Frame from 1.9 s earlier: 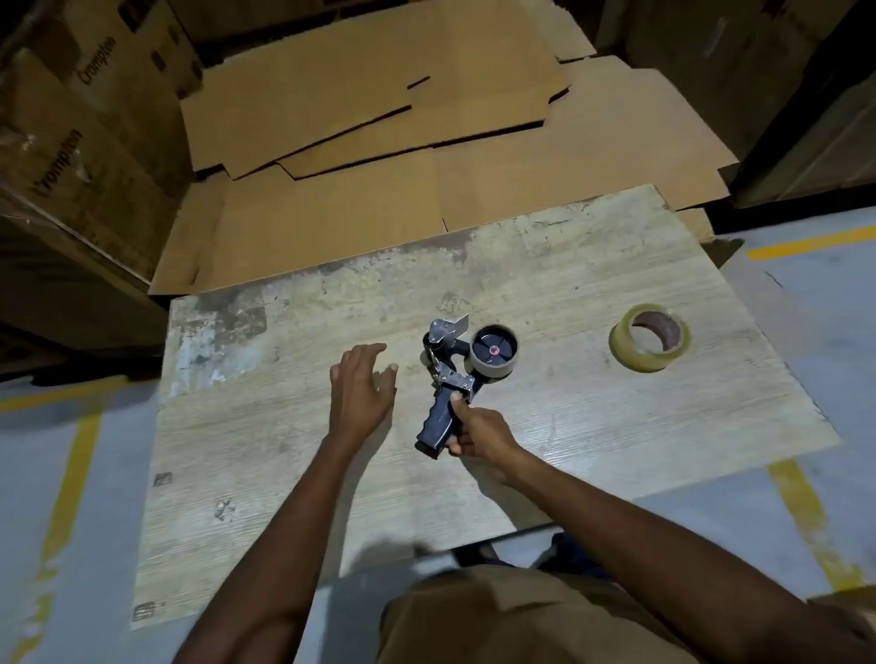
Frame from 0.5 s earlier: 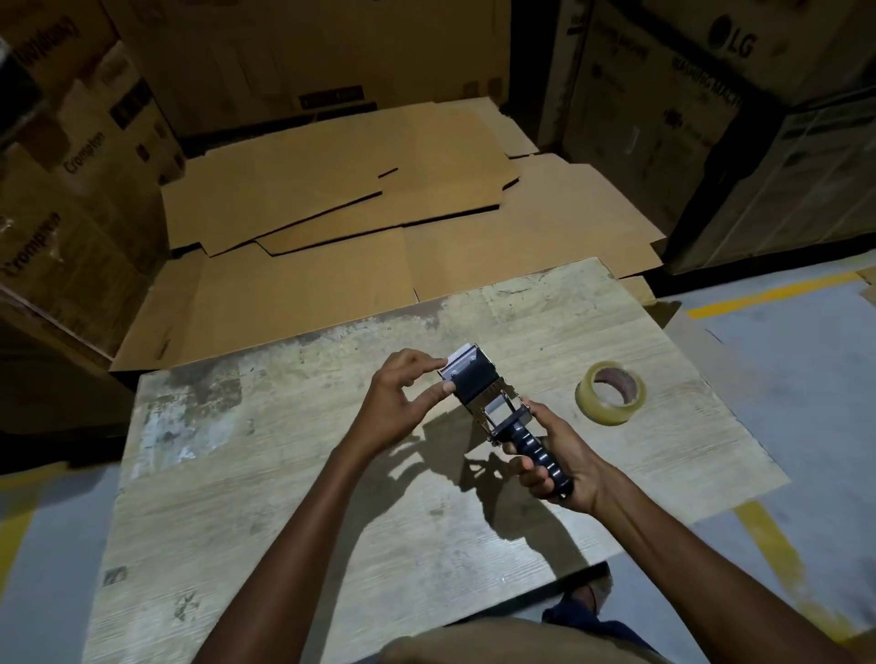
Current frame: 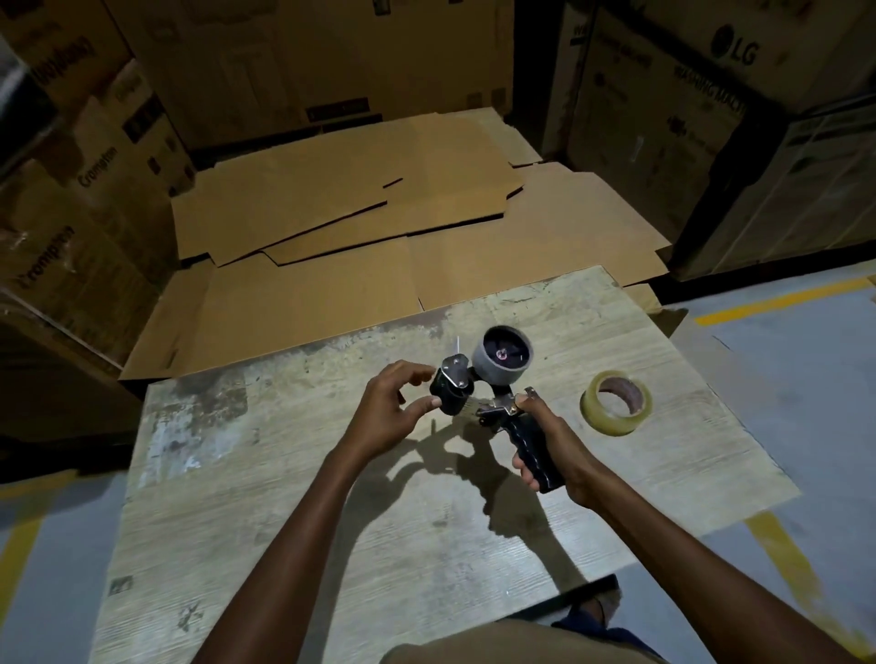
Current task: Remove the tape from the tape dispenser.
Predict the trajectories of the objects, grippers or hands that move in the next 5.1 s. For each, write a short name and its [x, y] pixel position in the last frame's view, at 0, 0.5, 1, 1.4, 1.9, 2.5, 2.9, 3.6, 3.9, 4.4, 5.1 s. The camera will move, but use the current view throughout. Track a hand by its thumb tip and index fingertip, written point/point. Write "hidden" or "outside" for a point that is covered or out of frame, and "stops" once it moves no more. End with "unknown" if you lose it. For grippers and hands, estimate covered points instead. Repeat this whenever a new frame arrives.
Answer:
black handheld tape dispenser: [493, 401] [494, 392] [489, 415] [487, 423] [482, 422] [472, 440] [470, 443] [475, 440] [467, 441] [464, 436] [471, 443]
empty cardboard tape core: [502, 355] [504, 333] [496, 351] [495, 358] [483, 364] [494, 407] [494, 409] [494, 409] [502, 417] [506, 434] [508, 451]
left hand: [436, 399]/[436, 377] [429, 392]/[434, 375] [427, 320]/[440, 323] [439, 307]/[480, 325] [429, 328]/[467, 340] [427, 407]/[432, 405] [430, 418]/[442, 427] [507, 462]/[425, 416] [489, 471]/[433, 400] [456, 459]/[432, 418] [462, 406]/[441, 444]
right hand: [519, 394]/[503, 441] [516, 394]/[517, 426] [526, 416]/[513, 452] [525, 423]/[521, 443] [508, 423]/[516, 452] [489, 444]/[480, 485] [482, 445]/[491, 490] [536, 434]/[544, 419] [541, 438]/[545, 423] [502, 463]/[514, 403] [500, 479]/[512, 427]

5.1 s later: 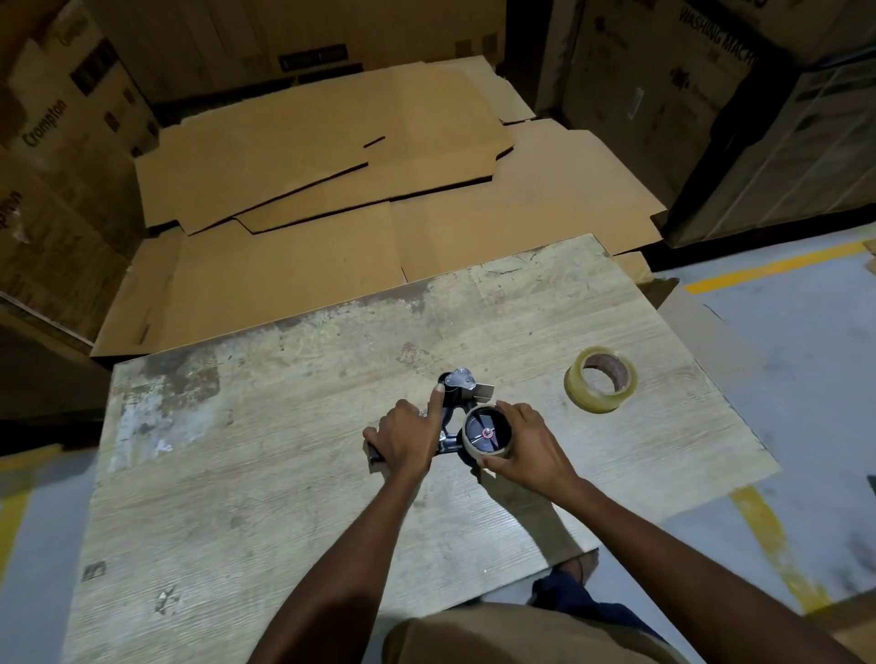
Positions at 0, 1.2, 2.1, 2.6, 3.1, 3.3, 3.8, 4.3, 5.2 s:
left hand: [440, 387]/[420, 424] [457, 369]/[430, 413] stops
right hand: [478, 460]/[493, 408] [463, 457]/[491, 408] [497, 414]/[507, 396] [506, 408]/[506, 413] [507, 411]/[507, 409] [496, 429]/[498, 426] [483, 455]/[486, 448] [495, 458]/[490, 446] [495, 405]/[490, 393]

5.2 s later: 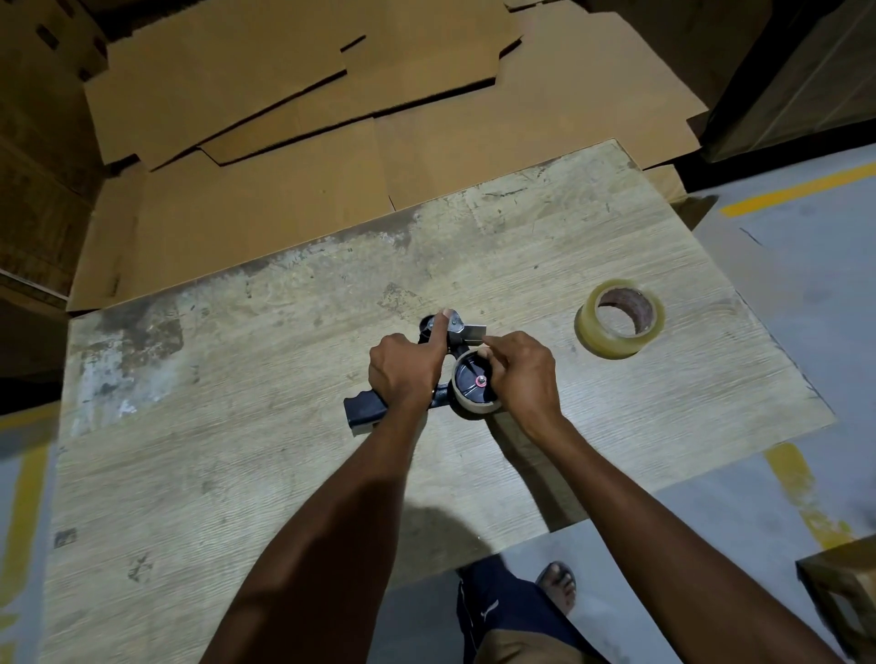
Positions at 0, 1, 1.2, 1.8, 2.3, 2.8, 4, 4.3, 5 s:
right hand: [491, 354]/[485, 340] [470, 405]/[475, 398] [469, 410]/[469, 398] [486, 417]/[478, 402] [482, 348]/[473, 339] [499, 381]/[483, 355] [489, 411]/[483, 395] [459, 399]/[497, 335] [464, 398]/[472, 338]

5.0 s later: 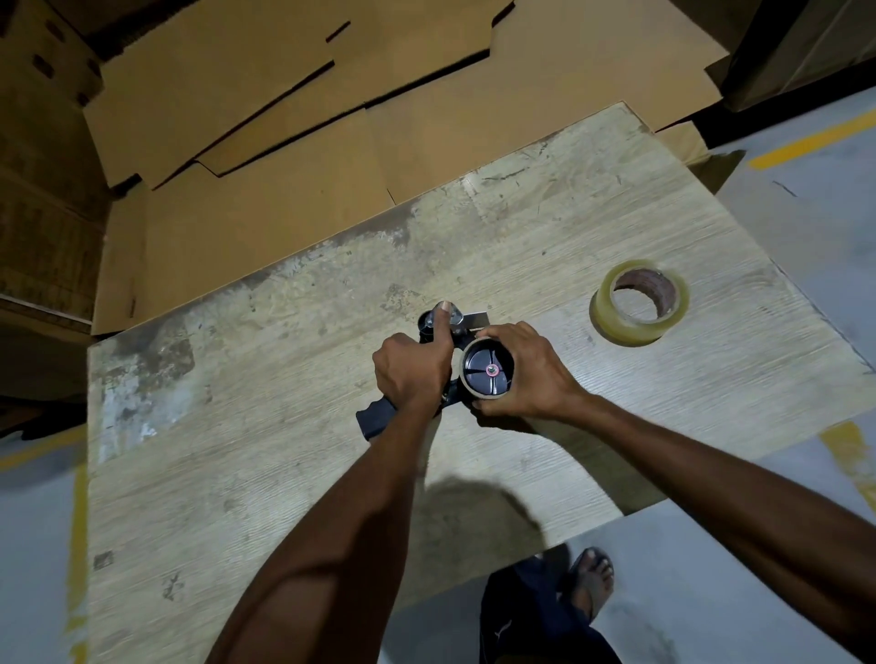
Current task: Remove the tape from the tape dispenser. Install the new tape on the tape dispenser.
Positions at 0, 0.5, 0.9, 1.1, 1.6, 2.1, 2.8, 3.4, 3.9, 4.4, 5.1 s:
black handheld tape dispenser: [453, 375] [464, 370] [466, 374] [468, 375] [467, 373] [467, 374] [472, 374] [463, 374] [473, 372] stops
empty cardboard tape core: [489, 368] [500, 361] [500, 373] [503, 375] [503, 373] [499, 373] [508, 371] [504, 305] [555, 324] [717, 372] [681, 400]
left hand: [446, 302]/[424, 360] [454, 297]/[431, 353] [463, 299]/[436, 355] [466, 301]/[435, 355] [468, 302]/[439, 356] [467, 303]/[437, 357] [470, 302]/[442, 354] [447, 323]/[436, 350] [459, 299]/[436, 354] stops
right hand: [474, 401]/[479, 337] [469, 379]/[504, 334] [484, 403]/[496, 340] [494, 409]/[491, 341] [466, 380]/[524, 340] [485, 402]/[494, 344] [484, 397]/[516, 350] [487, 341]/[521, 282] [523, 361]/[570, 290] [664, 380]/[754, 354] [647, 367]/[743, 317]

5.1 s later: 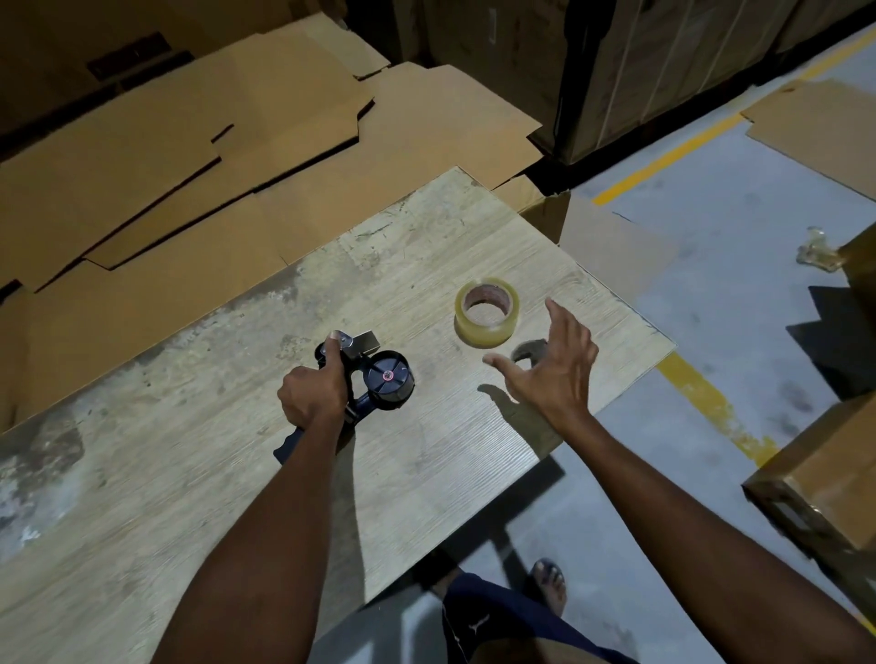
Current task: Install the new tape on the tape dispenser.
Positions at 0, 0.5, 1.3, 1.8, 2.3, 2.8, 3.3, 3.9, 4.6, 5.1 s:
black handheld tape dispenser: [359, 390] [359, 392] [345, 401] stops
full yellowish clear tape roll: [487, 311] [485, 310] [393, 337] [366, 357] [348, 345] [371, 337] [371, 329] [388, 324] [395, 322] [393, 333]
left hand: [332, 333]/[326, 389] [331, 333]/[332, 386] [322, 326]/[318, 307] [305, 344]/[323, 329] [285, 343]/[304, 332] [314, 341]/[314, 346] [308, 313]/[312, 327] [313, 317]/[316, 326] [310, 326]/[310, 327] [347, 331]/[346, 312]
right hand: [486, 356]/[548, 306] [457, 333]/[503, 268] [400, 388]/[393, 291] [384, 398]/[352, 303] [355, 383]/[356, 315] [369, 377]/[359, 308] [367, 354]/[370, 308] [378, 343]/[391, 299] [379, 293]/[387, 308] [383, 282]/[382, 365]

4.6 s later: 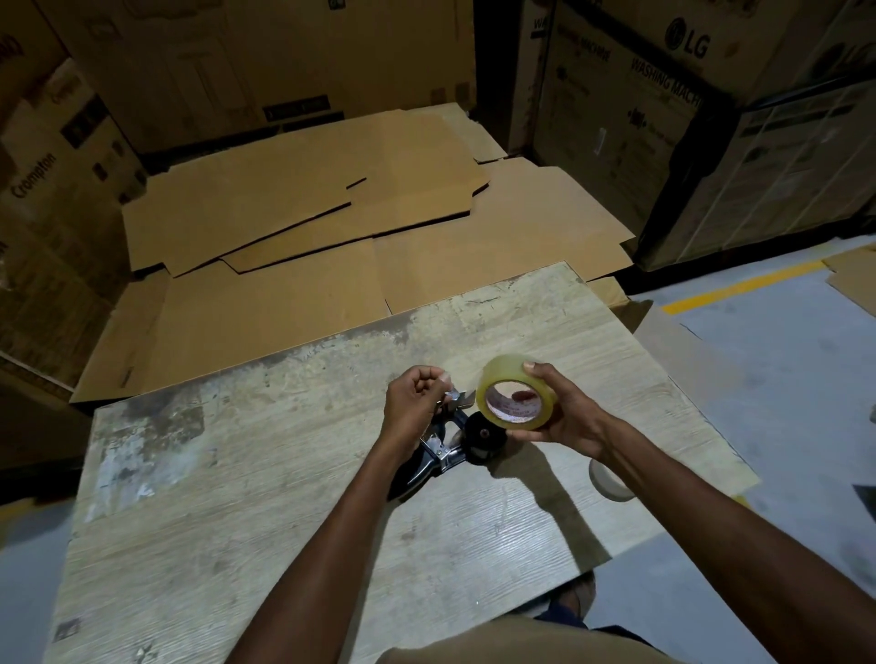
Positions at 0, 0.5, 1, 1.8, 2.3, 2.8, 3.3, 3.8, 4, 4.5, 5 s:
full yellowish clear tape roll: [516, 393] [514, 402] [502, 400] [515, 402] [508, 415] [483, 426] stops
left hand: [447, 378]/[445, 378] [485, 393]/[482, 375] [476, 375]/[480, 381] [479, 380]/[488, 371] [435, 390]/[439, 387] [419, 441]/[412, 427] [461, 423]/[447, 416] [464, 420]/[449, 417] [464, 421]/[440, 414] [463, 425]/[433, 417] [463, 427]/[430, 418]
right hand: [521, 369]/[511, 378] [524, 360]/[497, 427] [507, 446]/[512, 354] [514, 443]/[525, 366] [511, 455]/[517, 377] [497, 464]/[484, 386] [494, 466]/[489, 379] [512, 413]/[514, 414] [511, 411]/[516, 413] [503, 409]/[516, 416] [502, 410]/[527, 429]

